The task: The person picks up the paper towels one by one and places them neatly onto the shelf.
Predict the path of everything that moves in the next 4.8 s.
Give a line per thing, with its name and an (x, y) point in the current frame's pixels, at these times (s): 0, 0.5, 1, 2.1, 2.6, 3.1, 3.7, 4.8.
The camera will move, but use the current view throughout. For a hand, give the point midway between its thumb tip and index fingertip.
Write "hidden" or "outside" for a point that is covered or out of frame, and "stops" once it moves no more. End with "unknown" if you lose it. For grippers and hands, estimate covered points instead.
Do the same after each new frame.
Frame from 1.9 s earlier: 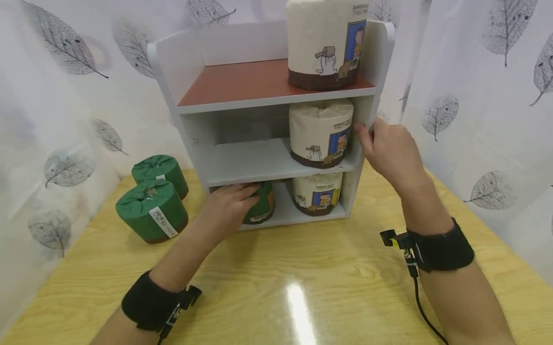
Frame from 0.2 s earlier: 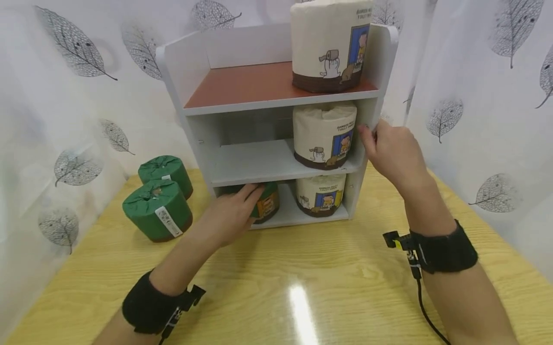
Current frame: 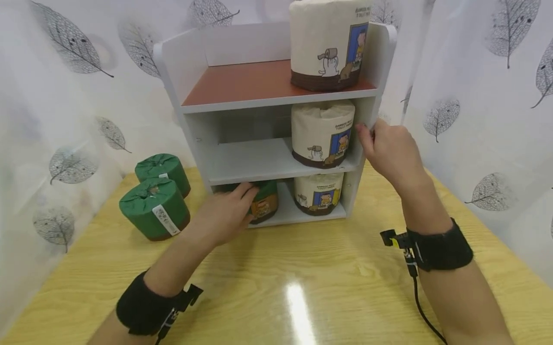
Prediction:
green wrapped paper roll: (156, 209) (156, 209) (156, 209) (156, 209) (158, 211) (157, 211) (162, 209) (122, 153)
left hand: (256, 205) (262, 208) (256, 212) (171, 184) (167, 191) (172, 193) (180, 182) (141, 137)

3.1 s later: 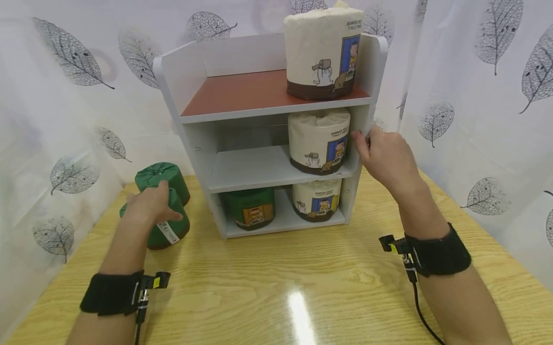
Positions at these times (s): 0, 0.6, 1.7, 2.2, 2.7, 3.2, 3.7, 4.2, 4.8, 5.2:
green wrapped paper roll: (156, 218) (162, 216) (124, 162) (164, 160) (202, 159) (238, 158) (241, 162) (243, 158) stops
left hand: (172, 201) (180, 189) (142, 146) unknown

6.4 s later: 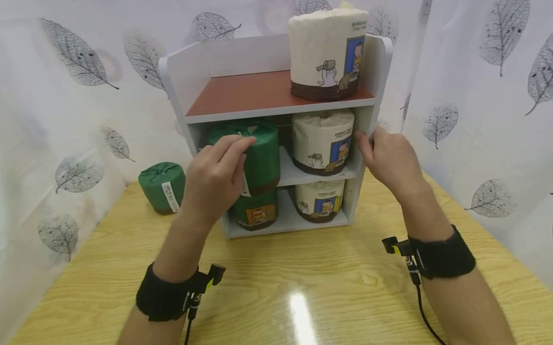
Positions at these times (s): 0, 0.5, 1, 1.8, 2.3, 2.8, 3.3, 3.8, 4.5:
green wrapped paper roll: (245, 156) (242, 155) (243, 154) (241, 154) (238, 153) stops
left hand: (247, 145) (226, 139) (260, 146) (245, 141) (227, 135) (237, 138) (217, 134) (230, 136) (216, 136)

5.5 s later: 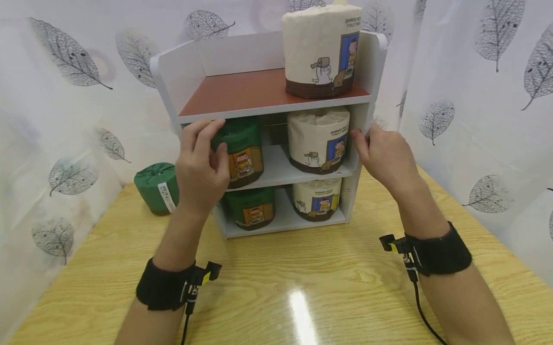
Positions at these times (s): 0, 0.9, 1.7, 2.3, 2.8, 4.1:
left hand: (222, 131) (229, 136) (167, 131) (161, 146) (176, 173) (163, 172)

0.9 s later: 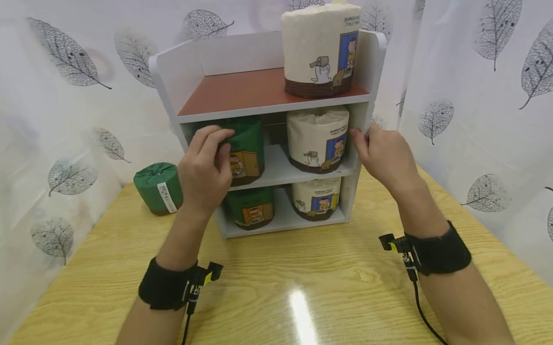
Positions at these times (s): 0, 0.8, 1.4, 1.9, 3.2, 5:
green wrapped paper roll: (160, 189) (160, 189) (160, 189) (164, 187) (161, 189) (71, 97)
left hand: (228, 136) (166, 130) (160, 146) (175, 173) (163, 172) (86, 127)

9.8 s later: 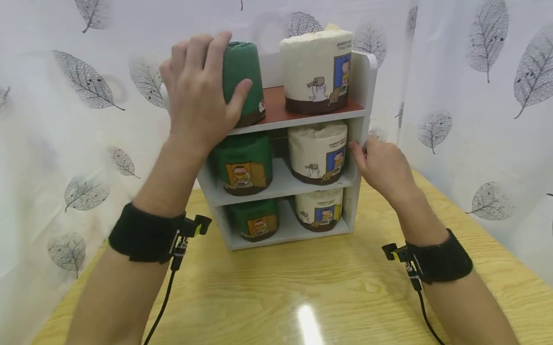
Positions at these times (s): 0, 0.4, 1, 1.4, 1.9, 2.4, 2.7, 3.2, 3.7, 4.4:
left hand: (239, 55) (239, 63) (230, 71) (220, 67) (233, 62) (230, 60) (228, 60) (225, 61) (218, 61) (205, 64)

